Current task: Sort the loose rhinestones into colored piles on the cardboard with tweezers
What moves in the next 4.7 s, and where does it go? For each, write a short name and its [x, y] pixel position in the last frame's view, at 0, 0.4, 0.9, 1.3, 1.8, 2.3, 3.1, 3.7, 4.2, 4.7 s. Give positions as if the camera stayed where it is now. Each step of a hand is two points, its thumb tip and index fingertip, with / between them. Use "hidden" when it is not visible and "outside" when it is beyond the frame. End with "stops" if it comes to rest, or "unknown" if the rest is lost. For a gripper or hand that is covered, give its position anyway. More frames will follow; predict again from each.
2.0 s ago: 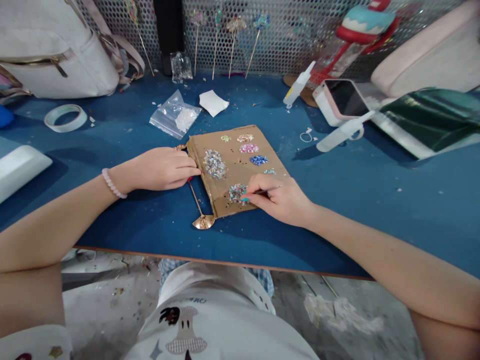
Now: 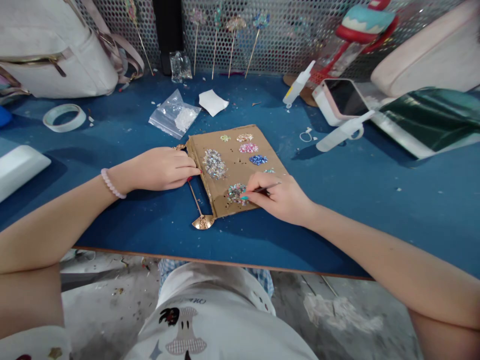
metal tweezers: [260, 189] [262, 188] [286, 150] [287, 150] [268, 189] [275, 181] [271, 183] [271, 182] [269, 182] [287, 159]
right hand: [238, 191]/[251, 201] [241, 189]/[252, 199] [267, 151]/[278, 158] [268, 151]/[277, 158] [249, 190]/[259, 199] [255, 183]/[267, 191] [252, 183]/[263, 192] [252, 183]/[265, 192] [252, 183]/[264, 192] [259, 162]/[269, 171]

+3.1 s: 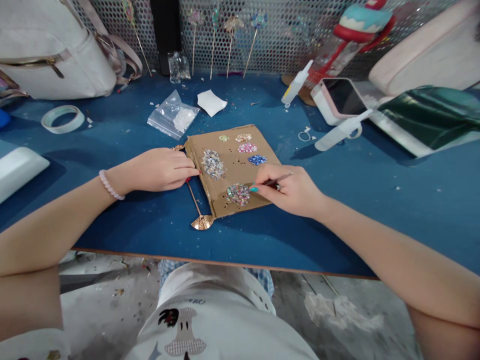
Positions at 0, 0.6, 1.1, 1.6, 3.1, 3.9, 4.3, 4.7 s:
metal tweezers: [269, 183] [269, 182] [268, 182] [284, 160] [262, 178] stops
right hand: [251, 184]/[261, 192] [250, 184]/[263, 192] [250, 183]/[263, 192] [257, 163]/[267, 171] [244, 184]/[255, 190] stops

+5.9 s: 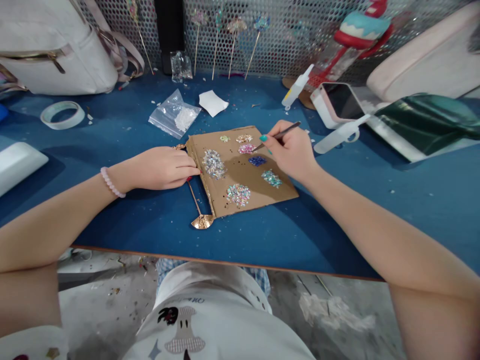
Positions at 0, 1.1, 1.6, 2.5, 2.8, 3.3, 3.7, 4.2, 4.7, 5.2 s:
metal tweezers: [275, 137] [265, 181] [264, 183] [274, 138] [272, 141] [254, 153] [250, 154] stops
right hand: [258, 137]/[267, 145] [244, 186]/[260, 191] [244, 187]/[259, 193] [257, 137]/[266, 144] [253, 143]/[260, 149] [243, 158]/[242, 159] [243, 159]/[240, 163] stops

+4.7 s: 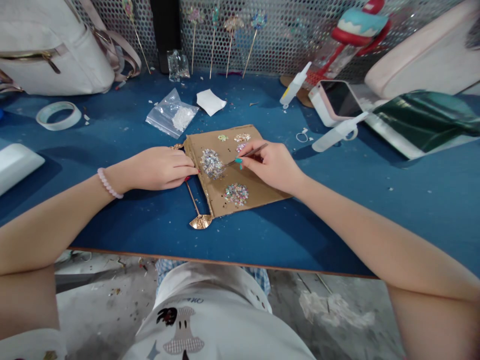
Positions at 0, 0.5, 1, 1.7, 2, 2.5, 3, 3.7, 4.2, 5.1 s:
metal tweezers: [247, 155] [247, 155] [249, 153] [271, 137] [243, 168] [243, 168] [244, 167] [245, 168] [247, 167] [259, 148]
right hand: [239, 160]/[236, 163] [240, 159]/[237, 164] [239, 156]/[239, 160] [257, 143]/[258, 147] [233, 172]/[233, 173] [233, 174]/[233, 176] [234, 173]/[233, 176] [235, 174]/[236, 176] [235, 173]/[237, 176] [243, 154]/[248, 158]

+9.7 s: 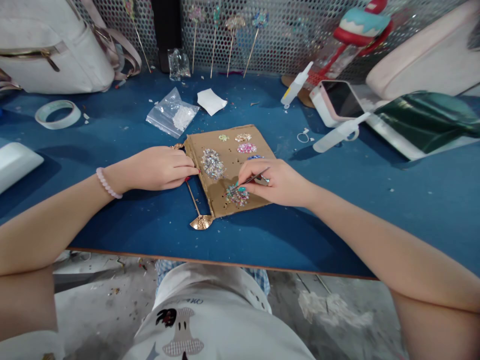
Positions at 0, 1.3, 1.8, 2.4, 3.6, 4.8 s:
metal tweezers: [251, 180] [252, 179] [256, 179] [259, 180] [263, 172] [263, 174]
right hand: [238, 186]/[241, 189] [239, 185]/[243, 189] [246, 186]/[249, 190] [247, 187]/[250, 193] [250, 176]/[253, 181] [248, 182]/[251, 183]

